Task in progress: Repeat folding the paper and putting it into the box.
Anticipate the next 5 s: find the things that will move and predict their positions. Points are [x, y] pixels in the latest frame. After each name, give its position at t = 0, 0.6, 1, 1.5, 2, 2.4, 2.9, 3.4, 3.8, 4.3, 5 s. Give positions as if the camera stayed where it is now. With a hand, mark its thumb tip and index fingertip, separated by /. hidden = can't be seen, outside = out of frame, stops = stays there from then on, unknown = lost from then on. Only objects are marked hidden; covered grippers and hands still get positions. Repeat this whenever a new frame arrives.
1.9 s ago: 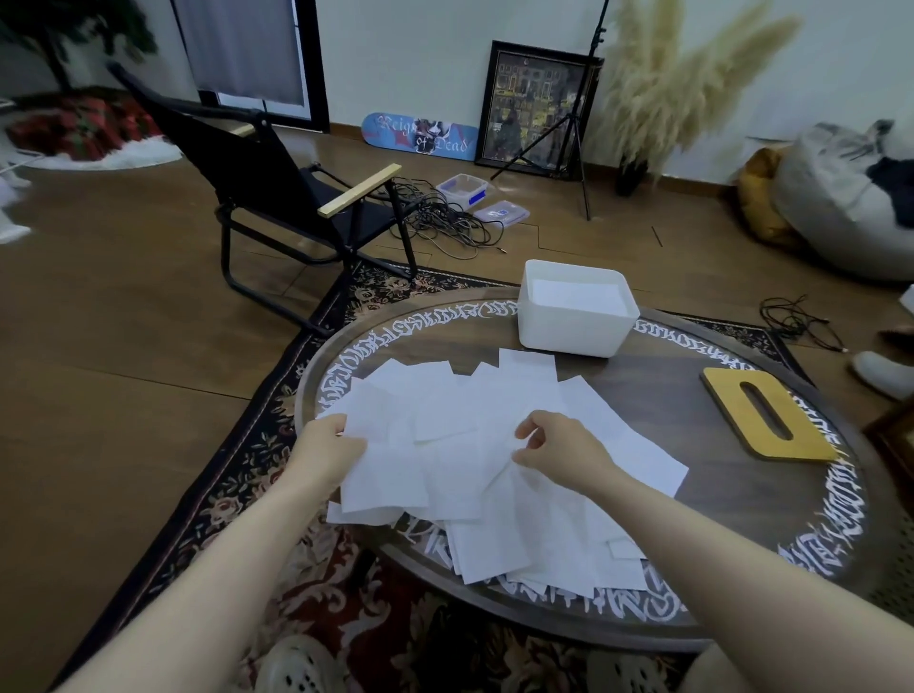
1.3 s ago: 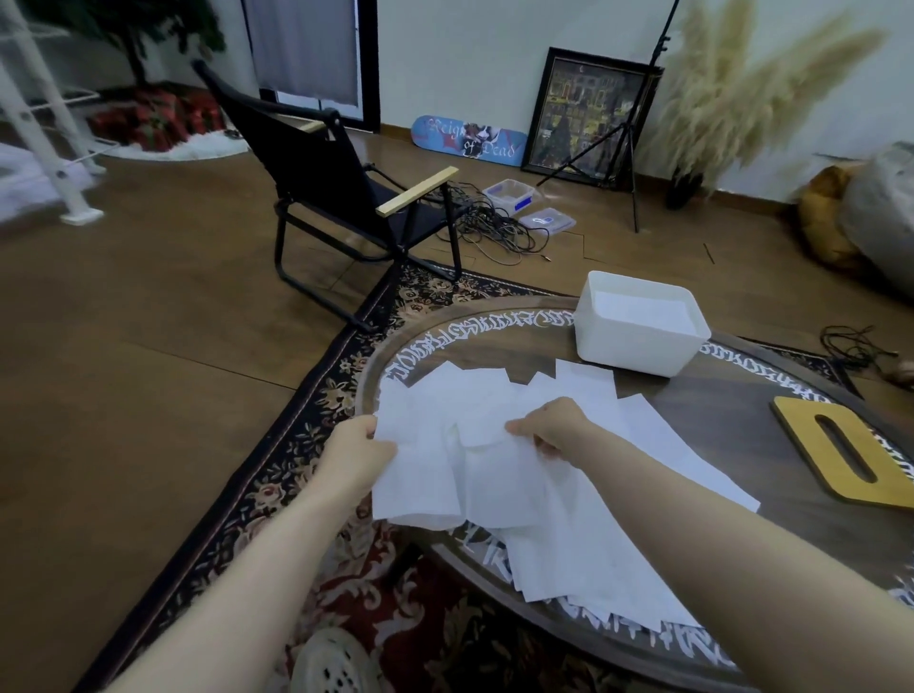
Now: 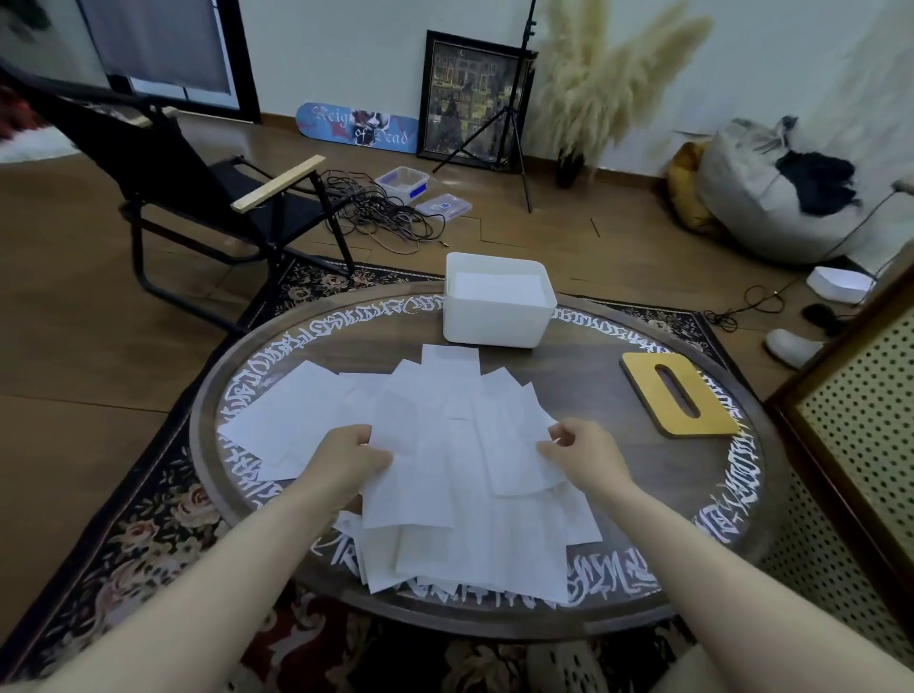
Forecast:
stack of white paper sheets: [410, 463] [437, 453] [449, 447] [451, 446] [429, 435] [374, 445] [365, 449] [373, 449] [384, 449] [392, 447] [418, 442]
white paper sheet: [517, 442] [505, 403] [457, 435] hidden hidden hidden hidden hidden hidden hidden hidden
white paper sheet: hidden hidden hidden hidden hidden [458, 489] [458, 489] [463, 483] [474, 479] [481, 460] [485, 382]
left hand: [393, 461]/[398, 455] [406, 444]/[428, 440] [416, 441]/[441, 429] [412, 430]/[438, 425] [406, 444]/[410, 425] [354, 446]/[360, 434] [346, 451]/[352, 442] [355, 451]/[361, 439] [364, 451]/[374, 441] [374, 449]/[383, 441] [402, 438]/[412, 438]
right hand: [541, 446]/[544, 440] [536, 427]/[531, 428] [493, 452]/[492, 451] [462, 462]/[463, 465] [475, 458]/[479, 452] [505, 494]/[491, 454] [496, 505]/[467, 463] [506, 467]/[492, 456] [520, 472]/[507, 465] [515, 456]/[526, 459] [511, 412]/[509, 405]

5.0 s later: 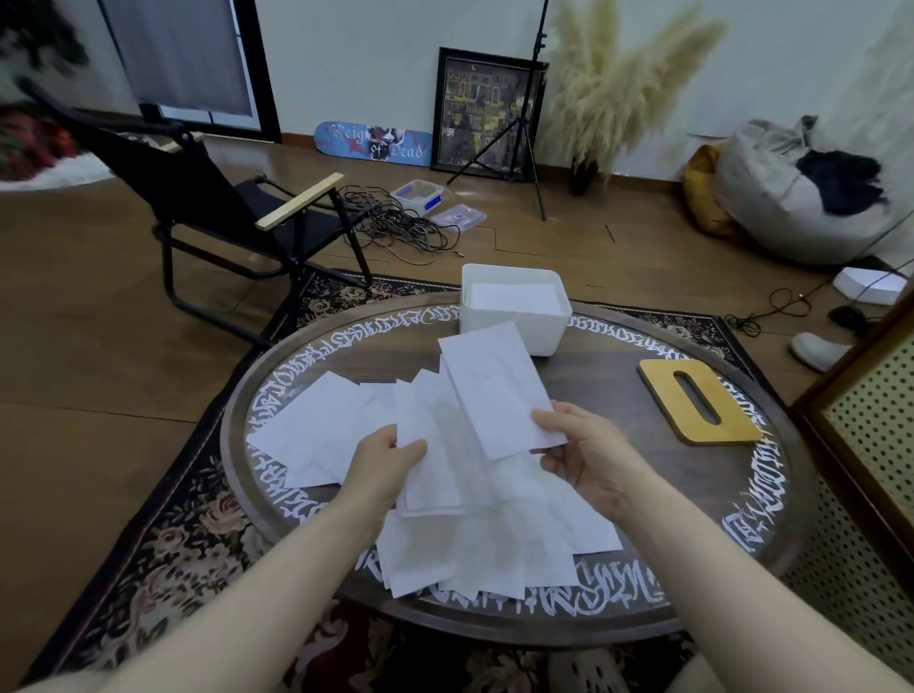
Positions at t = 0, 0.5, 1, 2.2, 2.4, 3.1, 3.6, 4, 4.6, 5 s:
stack of white paper sheets: [437, 450] [458, 444] [464, 455] [466, 450] [464, 460] [465, 459] [469, 461] [465, 459] [455, 463] [455, 444]
white paper sheet: [501, 390] [474, 434] hidden hidden hidden hidden hidden hidden hidden hidden
left hand: [422, 446]/[431, 446] [430, 433]/[444, 428] [445, 463]/[449, 428] [434, 456]/[433, 429] [433, 469]/[430, 438] [444, 474]/[441, 445] [426, 423]/[440, 434] [438, 433]/[440, 432] [421, 470]/[425, 451] [415, 449]/[410, 446]
right hand: [528, 420]/[526, 413] [498, 448]/[501, 446] [496, 459]/[507, 433] [490, 464]/[507, 457] [487, 481]/[495, 466] [488, 474]/[494, 461] [491, 472]/[499, 457] [492, 464]/[500, 458] [486, 482]/[489, 470] [499, 459]/[503, 463]

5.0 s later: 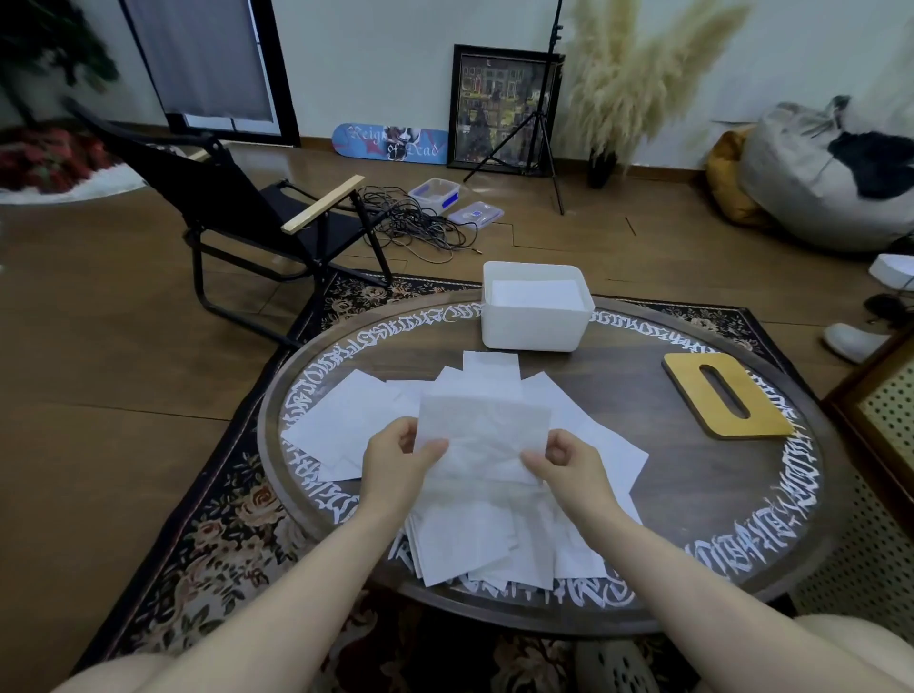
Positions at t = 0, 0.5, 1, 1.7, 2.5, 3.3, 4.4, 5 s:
stack of white paper sheets: [483, 439] [521, 376] [541, 291] [532, 283] [534, 291] stops
left hand: [443, 444]/[438, 441] [465, 384]/[462, 371] [494, 296]/[493, 285] [494, 274]/[493, 271] [496, 280]/[492, 265] [505, 324]/[506, 311] [386, 468]/[386, 439] [382, 487]/[384, 454]
right hand: [526, 453]/[529, 457] [575, 385]/[579, 383] [588, 298]/[595, 296] [576, 283]/[575, 280] [580, 296]/[580, 285] [571, 335]/[564, 316] [477, 464]/[475, 436] [444, 452]/[452, 436]

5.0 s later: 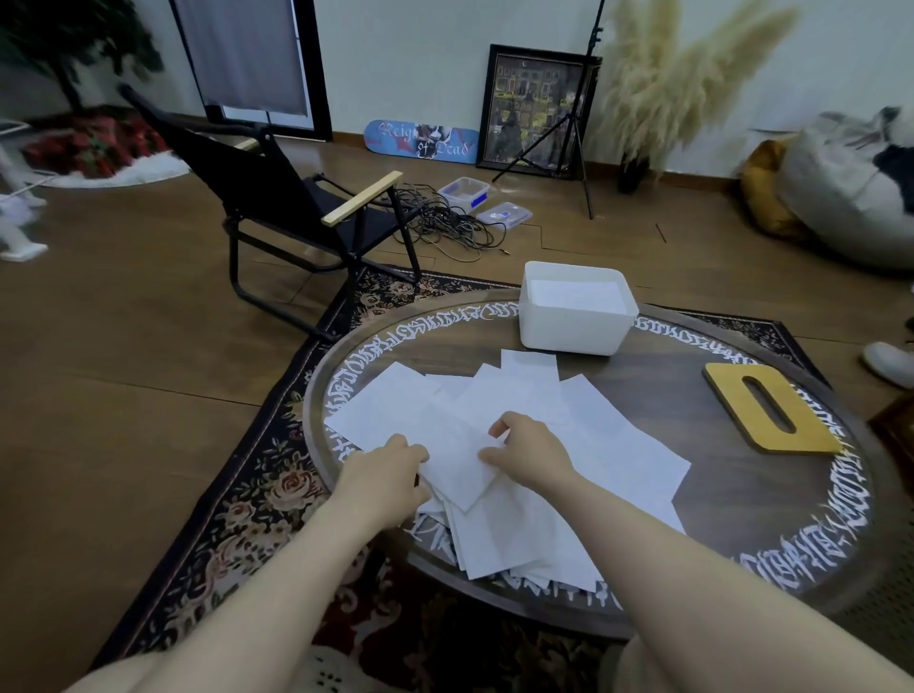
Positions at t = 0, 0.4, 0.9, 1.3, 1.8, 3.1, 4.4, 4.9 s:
stack of white paper sheets: [454, 454] [466, 457] [463, 450] [433, 449] [401, 447] [466, 444] [477, 441] [507, 438]
white paper sheet: hidden hidden hidden hidden [482, 407] [549, 467] [557, 427] [517, 430]
left hand: [427, 479]/[427, 447] [440, 469]/[429, 450] [446, 448]/[443, 464] [409, 460]/[417, 448] [378, 450]/[380, 439] [444, 452]/[454, 439] [452, 445]/[464, 437] [471, 454]/[495, 438]
right hand: [487, 448]/[494, 433] [517, 460]/[510, 464] [498, 492]/[495, 480] [489, 471]/[489, 466] [484, 434]/[488, 411] [609, 467]/[583, 467] [590, 428]/[590, 432] [545, 445]/[545, 446]

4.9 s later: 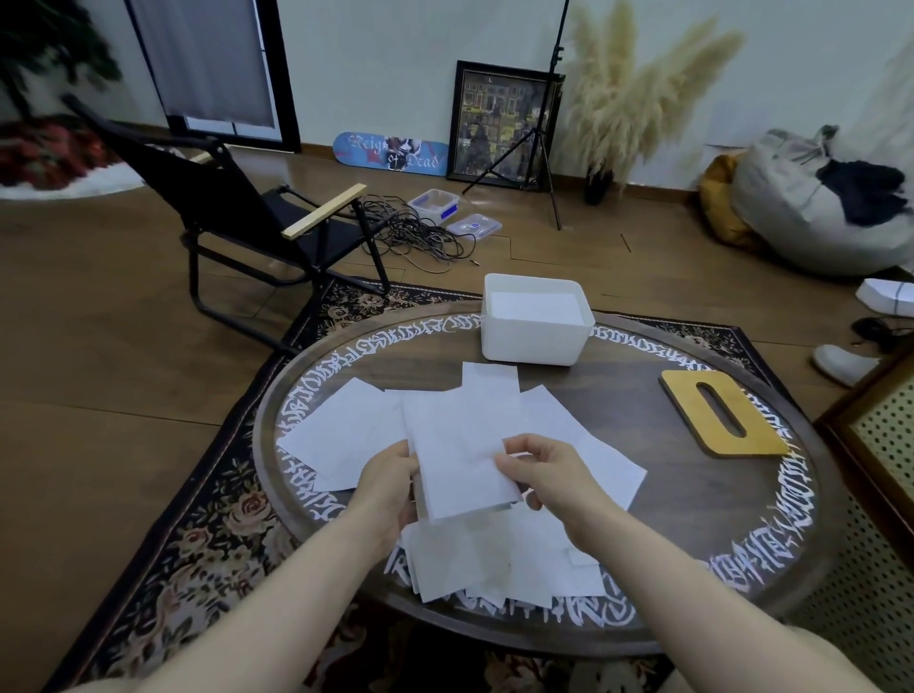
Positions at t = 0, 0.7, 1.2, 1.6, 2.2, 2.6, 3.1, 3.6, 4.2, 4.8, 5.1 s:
stack of white paper sheets: [457, 454] [455, 459] [427, 450] [417, 437] [416, 431] [420, 433] [429, 442] [449, 433] [468, 463] [487, 495] [487, 447]
white paper sheet: [491, 379] [491, 379] [491, 379] [489, 393] [491, 392] [511, 402] [508, 400] [463, 425] hidden hidden hidden
left hand: [424, 472]/[448, 454] [411, 438]/[430, 440] [411, 459]/[415, 443] [397, 442]/[404, 427] [396, 436]/[402, 422] [400, 438]/[406, 424] [413, 450]/[421, 435] [423, 431]/[438, 423] [454, 461]/[463, 432] [459, 469]/[467, 443] [450, 452]/[449, 423]
right hand: [497, 460]/[497, 461] [477, 475]/[490, 477] [497, 449]/[503, 441] [496, 409]/[528, 396] [524, 397]/[518, 393] [540, 407]/[540, 404] [545, 421]/[545, 412] [501, 438]/[499, 432] [518, 437]/[532, 409] [522, 475]/[517, 464] [523, 455]/[523, 441]

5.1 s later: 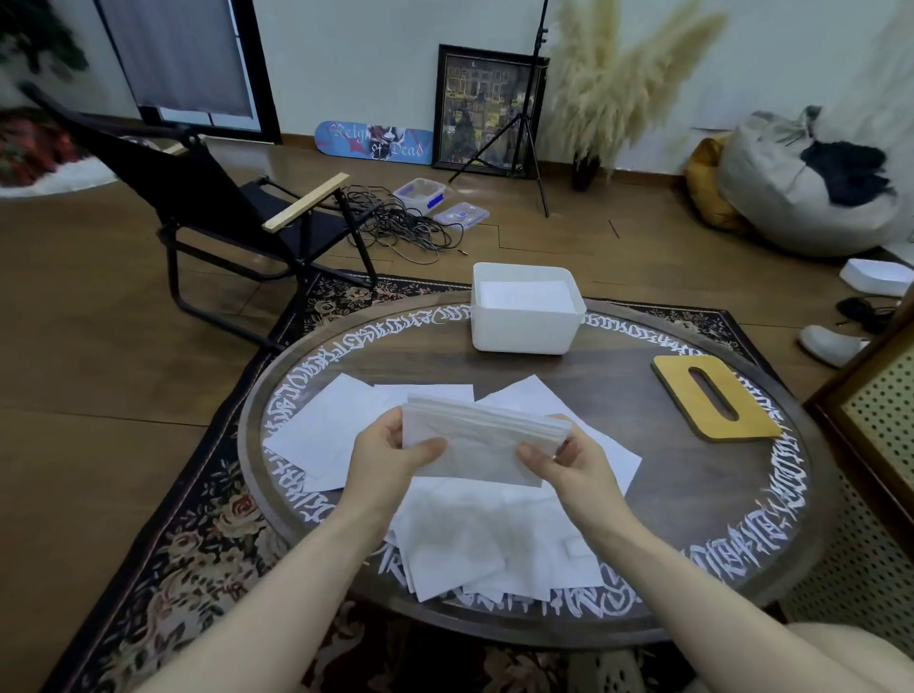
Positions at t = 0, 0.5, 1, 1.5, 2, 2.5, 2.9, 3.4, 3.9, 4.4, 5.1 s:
stack of white paper sheets: [480, 442] [477, 471] [474, 466] [469, 465] [465, 469] [488, 397] [517, 333] [528, 277] [527, 287] [527, 299] [526, 301]
left hand: [443, 448]/[441, 418] [451, 483]/[452, 441] [444, 477]/[450, 432] [443, 483]/[443, 434] [423, 480]/[426, 467] [441, 405]/[436, 391] [467, 343]/[470, 327] [485, 281]/[483, 274] [485, 281]/[483, 272] [506, 299]/[510, 284] [505, 299]/[512, 291]
right hand: [517, 448]/[517, 434] [503, 486]/[510, 470] [502, 489]/[504, 466] [495, 492]/[498, 458] [502, 491]/[495, 474] [531, 406]/[536, 402] [558, 345]/[559, 335] [564, 283]/[573, 284] [575, 287]/[573, 283] [548, 303]/[545, 290] [549, 308]/[543, 297]

